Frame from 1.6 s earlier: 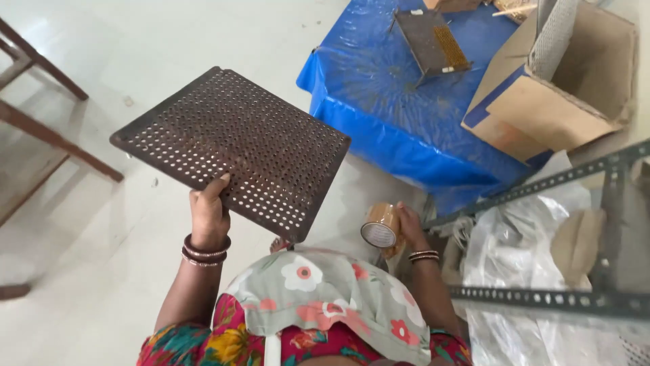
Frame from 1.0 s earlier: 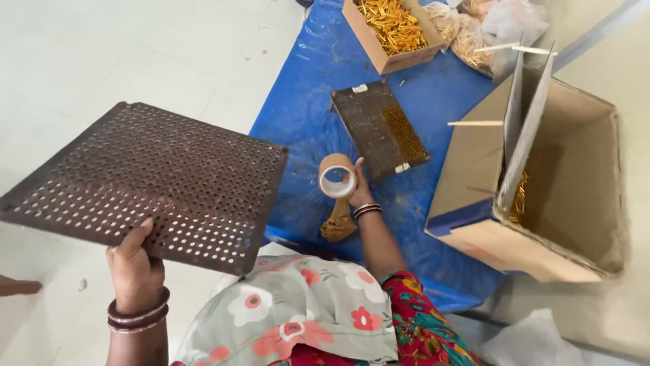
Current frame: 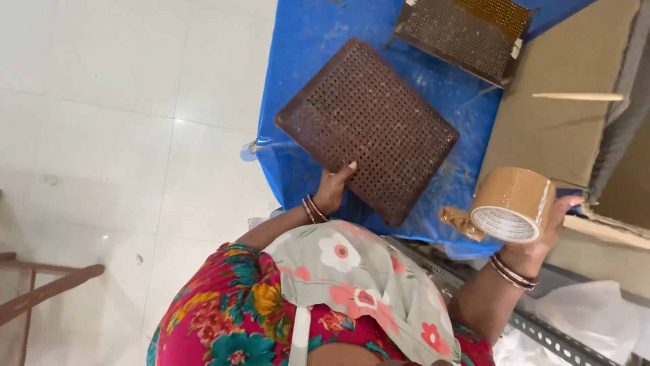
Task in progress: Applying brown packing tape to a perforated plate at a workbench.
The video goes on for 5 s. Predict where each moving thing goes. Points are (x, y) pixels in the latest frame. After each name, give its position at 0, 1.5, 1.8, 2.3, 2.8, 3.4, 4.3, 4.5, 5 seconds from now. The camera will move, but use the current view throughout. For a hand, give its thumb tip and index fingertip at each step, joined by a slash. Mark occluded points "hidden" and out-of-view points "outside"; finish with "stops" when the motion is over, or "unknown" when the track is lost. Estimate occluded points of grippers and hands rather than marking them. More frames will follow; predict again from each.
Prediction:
brown perforated plate: (368, 130) (381, 140) stops
roll of brown packing tape: (512, 206) (395, 253) (379, 243) (334, 200) (306, 213) (327, 223) (276, 102) (281, 96) (294, 95)
left hand: (352, 166)/(349, 150) (383, 222)/(384, 248) (349, 266)/(361, 246) (293, 204)/(337, 162) (300, 198)/(320, 186) (293, 239)/(302, 223) (306, 94)/(282, 87) (313, 87)/(289, 79) (322, 96)/(304, 81)
right hand: (579, 206)/(545, 175) (422, 267)/(420, 261) (436, 248)/(437, 245) (426, 243)/(425, 243) (368, 265)/(364, 252) (411, 249)/(406, 256) (478, 221)/(470, 237) (464, 210)/(459, 225) (450, 203)/(471, 212)

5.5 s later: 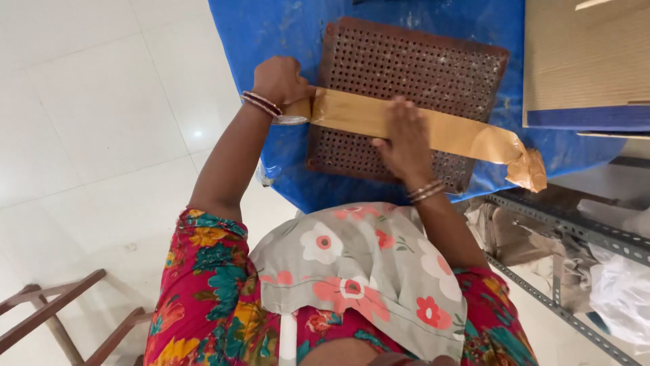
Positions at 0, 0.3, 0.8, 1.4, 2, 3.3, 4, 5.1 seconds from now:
roll of brown packing tape: (294, 107) (292, 111) (291, 106) (293, 111) (293, 108) (290, 117) (355, 112) (472, 160)
left hand: (318, 96)/(292, 87) (319, 96)/(293, 85) (320, 93)/(292, 83) (322, 96)/(292, 88) (321, 97)/(296, 83) (316, 84)/(289, 84) (378, 70)/(347, 72) (572, 141)/(520, 101)
right hand: (367, 144)/(388, 106) (392, 122)/(436, 109) (446, 132)/(487, 121) (425, 140)/(459, 109) (383, 145)/(410, 106) (331, 154)/(335, 112) (443, 140)/(429, 98) (530, 152)/(523, 136)

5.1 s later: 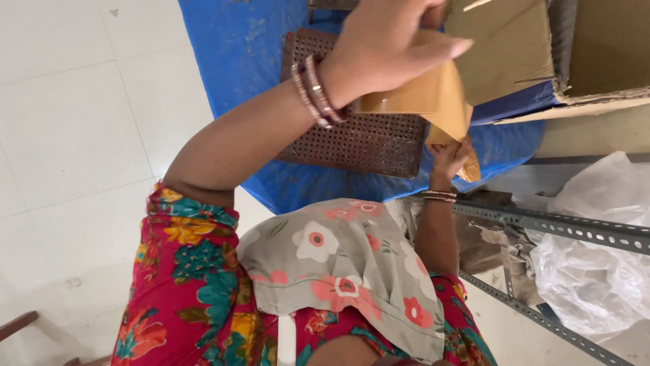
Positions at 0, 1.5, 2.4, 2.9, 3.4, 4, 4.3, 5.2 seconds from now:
roll of brown packing tape: (398, 86) (334, 194) (341, 176) (352, 175) (261, 91) (265, 90) stops
left hand: (465, 51)/(427, 31) (354, 181)/(356, 178) (357, 174)/(341, 148) (334, 194)/(353, 178) (283, 84)/(248, 82) (287, 81)/(265, 79) (288, 79)/(268, 75) (290, 76)/(269, 74)
right hand: (466, 136)/(460, 124) (383, 215)/(373, 200) (361, 185)/(373, 158) (431, 150)/(439, 134) (477, 114)/(497, 109) (444, 114)/(479, 109) (366, 105)/(404, 89) (276, 113)/(304, 75)

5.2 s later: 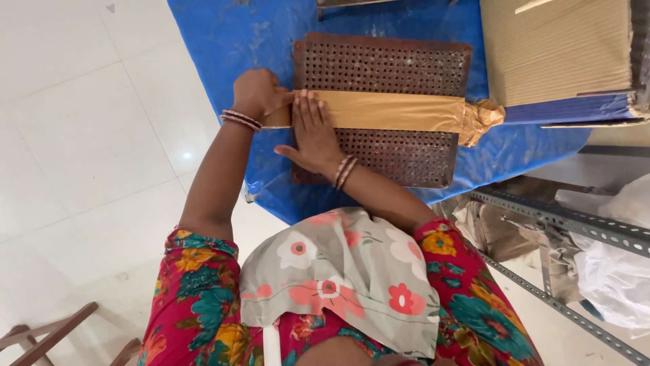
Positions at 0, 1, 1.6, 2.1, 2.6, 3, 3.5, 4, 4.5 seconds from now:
roll of brown packing tape: (274, 111) (274, 109) (272, 121) (320, 122) (468, 152) (459, 163) (347, 185) (398, 231) (381, 213)
left hand: (296, 96)/(274, 95) (297, 97)/(272, 99) (292, 97)/(263, 101) (336, 81)/(309, 90) (543, 118)/(488, 110) (532, 140)/(473, 131) (351, 175)/(330, 171) (401, 223)/(415, 204) (394, 221)/(400, 214)
right hand: (285, 142)/(312, 95) (422, 110)/(460, 93) (334, 129)/(369, 88) (441, 115)/(428, 85) (511, 168)/(483, 129) (466, 104)/(477, 93) (556, 136)/(537, 118) (491, 183)/(476, 171) (409, 208)/(410, 187)

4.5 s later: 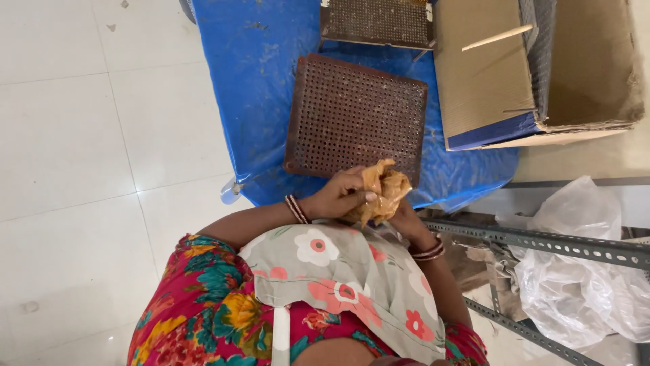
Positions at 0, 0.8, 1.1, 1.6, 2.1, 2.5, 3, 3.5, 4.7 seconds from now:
roll of brown packing tape: (357, 208) (367, 191) (388, 188) (330, 170) (283, 120) (281, 83) (275, 92) stops
left hand: (373, 202)/(378, 197) (354, 196)/(358, 163) (361, 218)/(377, 206) (326, 171)/(330, 176) (298, 107)/(278, 115) (297, 68)/(281, 67) (292, 74)/(278, 72) (295, 72)/(278, 70) (298, 72)/(283, 68)
right hand: (381, 211)/(381, 194) (395, 174)/(429, 147) (430, 151)/(456, 126) (501, 115)/(550, 110) (475, 117)/(498, 117) (444, 96)/(456, 88) (429, 125)/(458, 86) (303, 110)/(316, 78) (296, 99)/(331, 78)

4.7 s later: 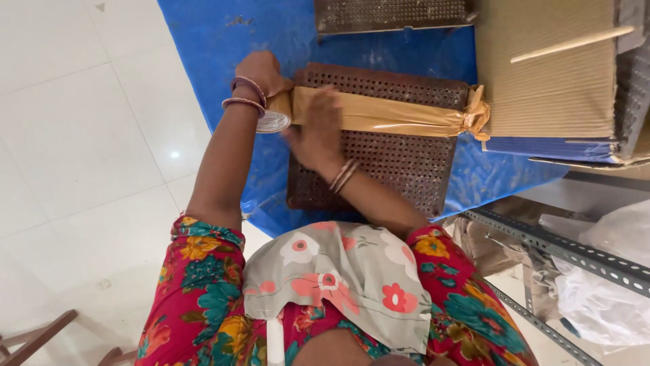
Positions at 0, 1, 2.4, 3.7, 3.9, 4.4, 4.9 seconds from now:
roll of brown packing tape: (272, 112) (283, 118) (381, 137) (388, 265) (387, 263) (434, 244) (397, 217)
left hand: (290, 86)/(273, 82) (297, 82)/(274, 76) (404, 137)/(378, 133) (398, 258)/(403, 255) (403, 249)/(408, 247) (291, 143)/(284, 136) (278, 160)/(264, 151)
right hand: (289, 129)/(329, 95) (304, 145)/(318, 101) (535, 112)/(533, 99) (473, 296)/(457, 253) (475, 340)/(481, 263) (461, 260)/(478, 224) (430, 228)/(452, 187)

